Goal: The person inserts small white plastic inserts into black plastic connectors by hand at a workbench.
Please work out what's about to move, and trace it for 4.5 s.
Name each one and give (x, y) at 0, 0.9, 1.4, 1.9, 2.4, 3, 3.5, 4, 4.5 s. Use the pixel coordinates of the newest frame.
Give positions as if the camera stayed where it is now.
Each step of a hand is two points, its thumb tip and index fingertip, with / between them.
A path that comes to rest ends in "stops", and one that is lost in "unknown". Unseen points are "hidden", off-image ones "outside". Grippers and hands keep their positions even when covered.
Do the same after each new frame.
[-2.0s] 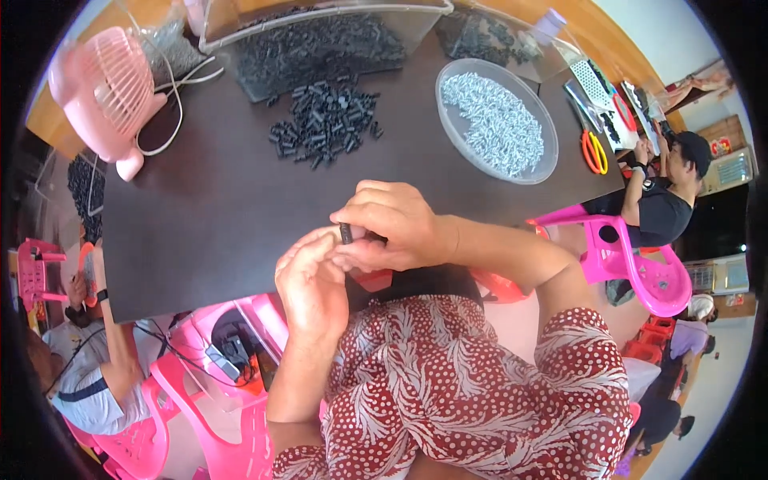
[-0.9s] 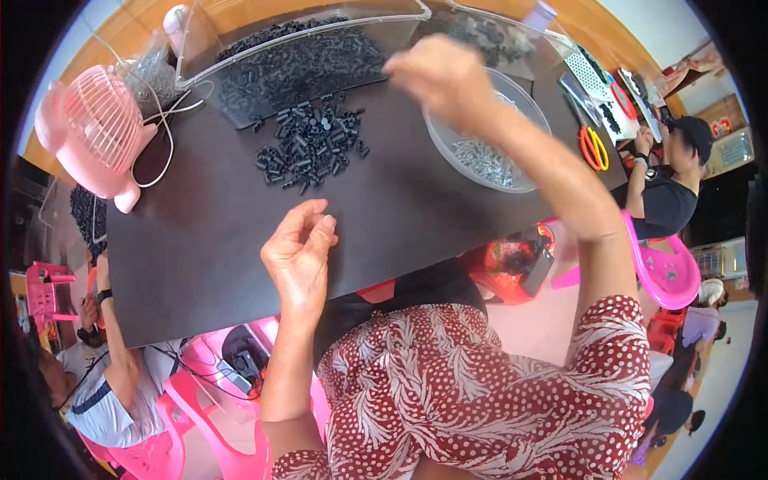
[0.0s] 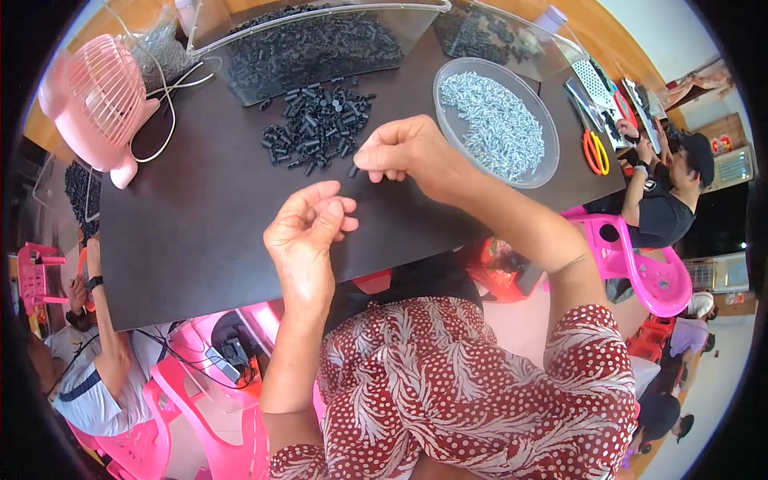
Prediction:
black plastic connector: (354, 170) (348, 209) (345, 207) (350, 211) (350, 223) (356, 233) (346, 223) (342, 223) (340, 219)
small black plastic cap: hidden (373, 137) (373, 137) (373, 137) (373, 137) (373, 137) (373, 137) (369, 148) (347, 199)
small silvery white insert: hidden hidden hidden (364, 205) (355, 220) hidden hidden hidden hidden
left hand: (337, 201)/(334, 187) (345, 215)/(341, 203) (342, 213)/(339, 202) (348, 217)/(344, 204) (349, 229)/(343, 213) (354, 235)/(350, 220) (346, 232)/(342, 217) (341, 231)/(337, 216) (338, 228)/(336, 214)
right hand: (361, 157)/(362, 163) (426, 140)/(426, 135) (440, 108)/(446, 109) (382, 204)/(386, 197) (369, 224)/(376, 216) (365, 225)/(379, 227) (385, 145)/(381, 135) (383, 146)/(371, 140) (356, 195)/(346, 183)

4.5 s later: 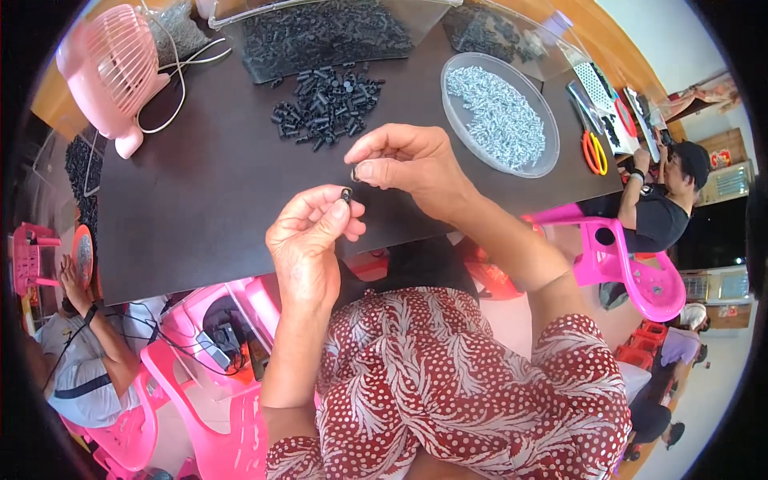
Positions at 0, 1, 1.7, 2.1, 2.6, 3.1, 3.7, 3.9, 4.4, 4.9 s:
black plastic connector: (346, 194) (344, 198) (346, 201) (342, 215) (342, 217) (335, 207) (342, 211) (341, 212) (342, 217) (342, 219)
small black plastic cap: (354, 174) (342, 187) (342, 190) (338, 198) (342, 203) (343, 201) (344, 198) (342, 199) hidden hidden
left hand: (344, 204)/(342, 190) (336, 204)/(337, 194) (333, 197)/(342, 194) (329, 206)/(334, 201) (322, 208)/(342, 205) (332, 214)/(347, 213) (332, 212)/(340, 198) (331, 210)/(339, 199) (328, 210)/(343, 206) (325, 207)/(337, 209)
right hand: (363, 172)/(354, 160) (353, 186)/(346, 178) (354, 190)/(345, 182) (352, 212)/(340, 187) (342, 236)/(337, 185) (349, 215)/(339, 196) (355, 195)/(347, 190) (354, 195)/(342, 188) (348, 201)/(353, 199) (348, 210)/(353, 206)

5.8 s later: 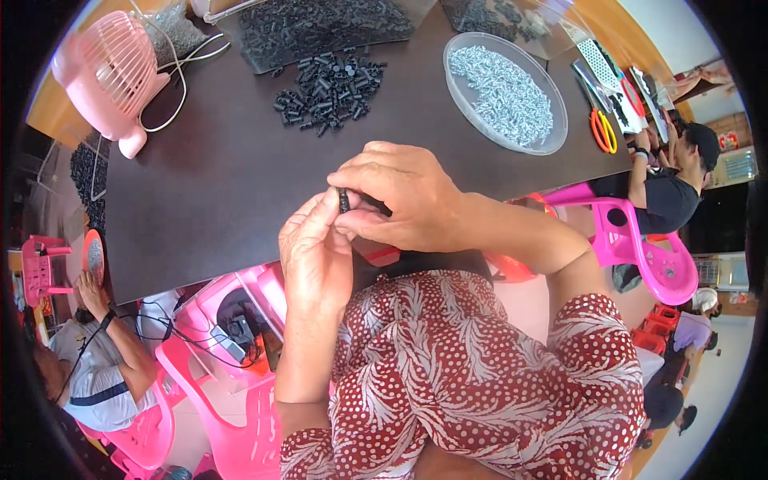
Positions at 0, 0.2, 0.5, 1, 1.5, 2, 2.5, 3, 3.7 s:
black plastic connector: (343, 202) (343, 205) (335, 206) (348, 215) (356, 218) (359, 207) outside hidden hidden
left hand: (327, 199)/(341, 188) (324, 198)/(339, 192) (321, 202)/(330, 195) (336, 212)/(346, 206) (343, 212)/(349, 209) (340, 208)/(353, 200) (317, 177)/(317, 165) (327, 162)/(323, 151) (329, 168)/(326, 158)
right hand: (347, 217)/(335, 179) (344, 218)/(334, 183) (340, 221)/(336, 180) (351, 218)/(349, 193) (359, 226)/(375, 208) (362, 220)/(378, 199) outside outside (349, 133)/(340, 122)

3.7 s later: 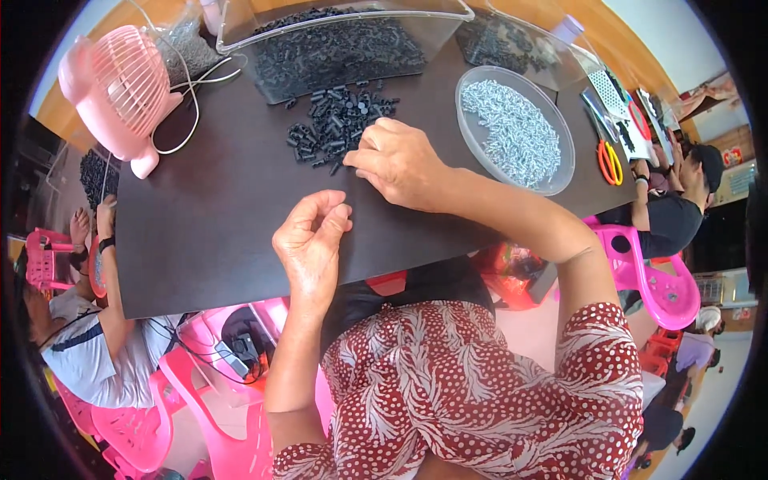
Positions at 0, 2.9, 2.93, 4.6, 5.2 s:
black plastic connector: hidden (349, 203) (348, 204) hidden (366, 219)
right hand: (362, 169)/(353, 159) (362, 197)/(363, 190) (361, 196)/(363, 190) (471, 114)/(471, 113) (474, 120)/(475, 118)

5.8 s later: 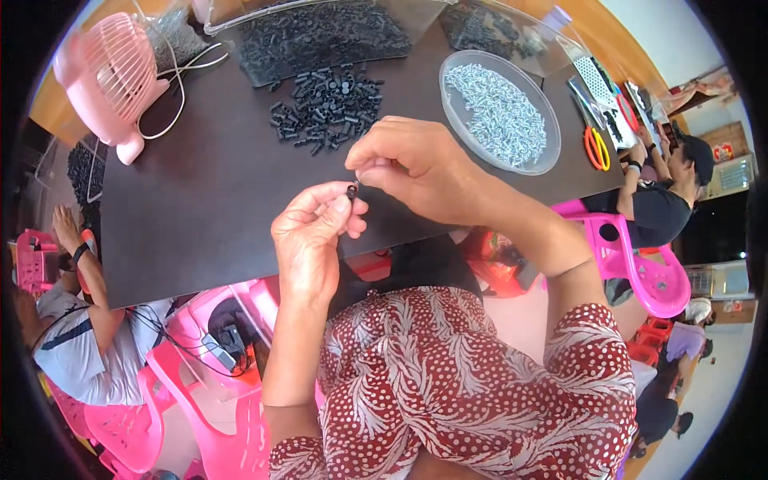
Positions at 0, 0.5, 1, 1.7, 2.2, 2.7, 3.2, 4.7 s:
black plastic connector: (352, 192) (352, 194) (353, 197) (334, 165) (337, 172) (350, 187) (344, 196) (341, 199)
left hand: (346, 198)/(349, 185) (347, 199)/(349, 188) (346, 201)/(348, 187) (327, 171)/(334, 163) (331, 178)/(333, 168) (341, 190)/(343, 179) (341, 201)/(341, 188) (338, 203)/(341, 188)
right hand: (370, 173)/(367, 167) (372, 232)/(355, 195) (372, 199)/(357, 179) (360, 175)/(353, 163) (364, 175)/(360, 162) (362, 174)/(359, 155) (372, 207)/(356, 188) (378, 142)/(374, 134)

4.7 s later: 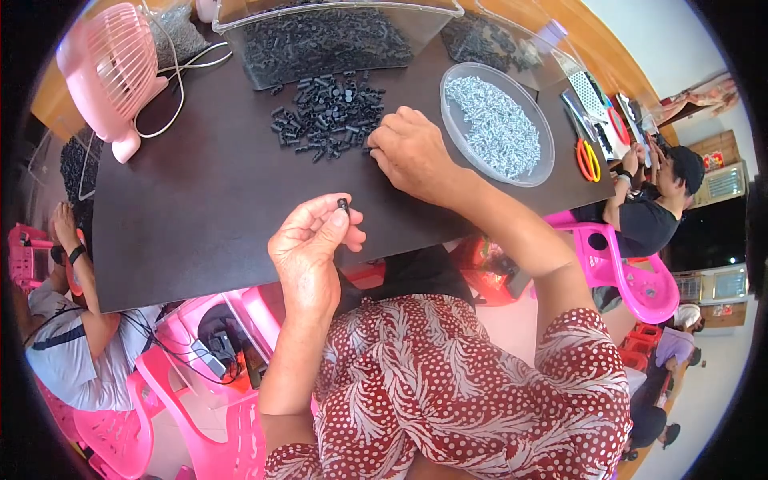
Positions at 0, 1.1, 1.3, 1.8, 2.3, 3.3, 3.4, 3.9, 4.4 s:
black plastic connector: (343, 206) (359, 215) (359, 218) (359, 219) (353, 220) (338, 214) (341, 215) (343, 215) (342, 226)
small black plastic cap: hidden (362, 204) (362, 207) hidden hidden (336, 199) (339, 201) (341, 203) (339, 216)
left hand: (341, 210)/(343, 196) (353, 219)/(356, 206) (349, 216)/(357, 209) (353, 218)/(355, 210) (340, 208)/(346, 208) (323, 203)/(338, 204) (325, 207)/(338, 205) (318, 209)/(346, 213) (324, 220)/(345, 226)
right hand: (378, 151)/(375, 143) (373, 198)/(374, 194) (370, 204)/(374, 196) (365, 220)/(372, 202) (356, 212)/(365, 197) (344, 230)/(335, 185) (345, 229)/(336, 187) (347, 227)/(337, 192) (346, 233)/(332, 208)

